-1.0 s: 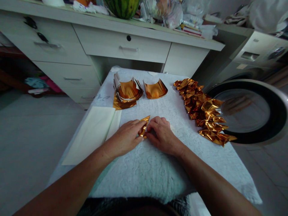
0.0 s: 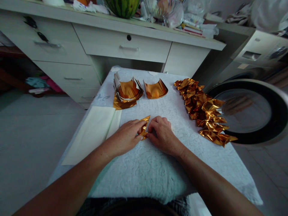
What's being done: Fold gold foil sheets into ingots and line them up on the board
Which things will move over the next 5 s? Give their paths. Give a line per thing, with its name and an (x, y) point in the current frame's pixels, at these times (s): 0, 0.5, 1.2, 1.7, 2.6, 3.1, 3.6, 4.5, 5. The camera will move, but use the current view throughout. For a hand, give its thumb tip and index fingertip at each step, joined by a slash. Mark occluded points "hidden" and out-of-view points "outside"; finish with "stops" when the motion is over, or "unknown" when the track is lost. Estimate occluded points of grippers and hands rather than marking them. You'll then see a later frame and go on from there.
left hand: (142, 135)/(149, 128) (142, 135)/(150, 127) (142, 132)/(148, 127) (141, 134)/(147, 129) (142, 136)/(149, 127) (142, 136)/(149, 127) (142, 137)/(148, 128) (140, 134)/(143, 132) (138, 128)/(143, 130)
right hand: (150, 133)/(149, 134) (148, 134)/(148, 135) (142, 137)/(148, 134) (153, 133)/(148, 129) (145, 133)/(150, 128) (148, 133)/(150, 128) (156, 133)/(151, 125) (154, 119)/(153, 121) (162, 126)/(153, 128)

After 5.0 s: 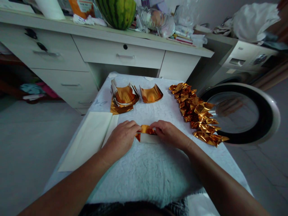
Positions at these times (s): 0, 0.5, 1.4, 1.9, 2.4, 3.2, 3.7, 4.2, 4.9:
left hand: (135, 132)/(140, 134) (139, 137)/(144, 136) (136, 134)/(145, 130) (136, 135)/(140, 127) (139, 133)/(143, 128) (142, 145)/(148, 134) (142, 142)/(147, 134) (143, 144)/(144, 142) (144, 142)/(148, 142)
right hand: (158, 129)/(149, 131) (155, 132)/(148, 130) (158, 143)/(148, 135) (154, 143)/(147, 137) (153, 143)/(149, 142) (149, 149)/(148, 141) (150, 141)/(149, 141) (151, 145)/(148, 140) (152, 143)/(148, 142)

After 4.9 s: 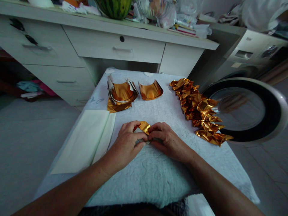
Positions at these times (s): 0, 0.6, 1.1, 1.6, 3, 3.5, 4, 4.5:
left hand: (143, 141)/(148, 142) (143, 137)/(144, 141) (141, 138)/(142, 141) (142, 138)/(142, 141) (142, 136)/(143, 140) (142, 137)/(144, 137) (143, 137)/(147, 137) (143, 138)/(147, 136)
right hand: (151, 142)/(147, 142) (151, 139)/(149, 140) (151, 138)/(147, 135) (153, 133)/(147, 137) (152, 138)/(148, 136) (151, 136)/(147, 136) stops

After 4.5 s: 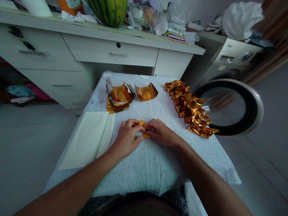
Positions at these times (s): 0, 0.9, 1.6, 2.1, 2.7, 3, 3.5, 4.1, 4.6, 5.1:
left hand: (141, 136)/(145, 133) (142, 135)/(143, 137) (141, 135)/(141, 138) (142, 135)/(141, 138) (141, 135)/(141, 135) (142, 134)/(143, 135) (141, 135)/(143, 134) (138, 136)/(142, 135) (138, 136)/(143, 135) (135, 129)/(140, 128)
right hand: (147, 132)/(146, 133) (146, 135)/(147, 138) (147, 136)/(148, 135) (148, 133)/(145, 134) (146, 134)/(145, 133) (146, 134)/(145, 134) (144, 134)/(145, 133) (150, 136)/(145, 134) (152, 139)/(146, 135) (145, 138)/(144, 135)

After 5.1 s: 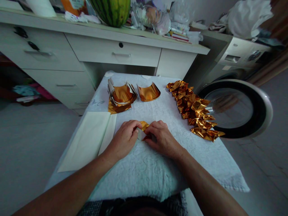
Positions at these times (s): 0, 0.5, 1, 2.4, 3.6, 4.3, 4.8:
left hand: (137, 131)/(142, 129) (137, 131)/(142, 128) (137, 131)/(143, 129) (133, 136)/(144, 129) (137, 131)/(141, 133) (138, 133)/(140, 137) (138, 133)/(141, 133)
right hand: (147, 140)/(146, 137) (149, 135)/(147, 137) (145, 138)/(146, 139) (151, 135)/(151, 137) (156, 132)/(153, 133) (155, 134)/(150, 134) (154, 134)/(150, 136)

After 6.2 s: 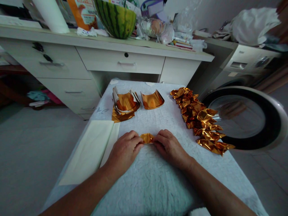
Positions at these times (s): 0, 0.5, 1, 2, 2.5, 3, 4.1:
left hand: (141, 144)/(143, 145) (140, 141)/(140, 144) (138, 141)/(137, 145) (139, 141)/(137, 142) (141, 141)/(142, 140) (142, 136)/(144, 139) (143, 138)/(146, 140)
right hand: (156, 143)/(153, 144) (155, 140)/(154, 142) (155, 138)/(154, 143) (151, 138)/(153, 140) (154, 138)/(152, 138) (150, 138)/(153, 140) (152, 137)/(156, 139)

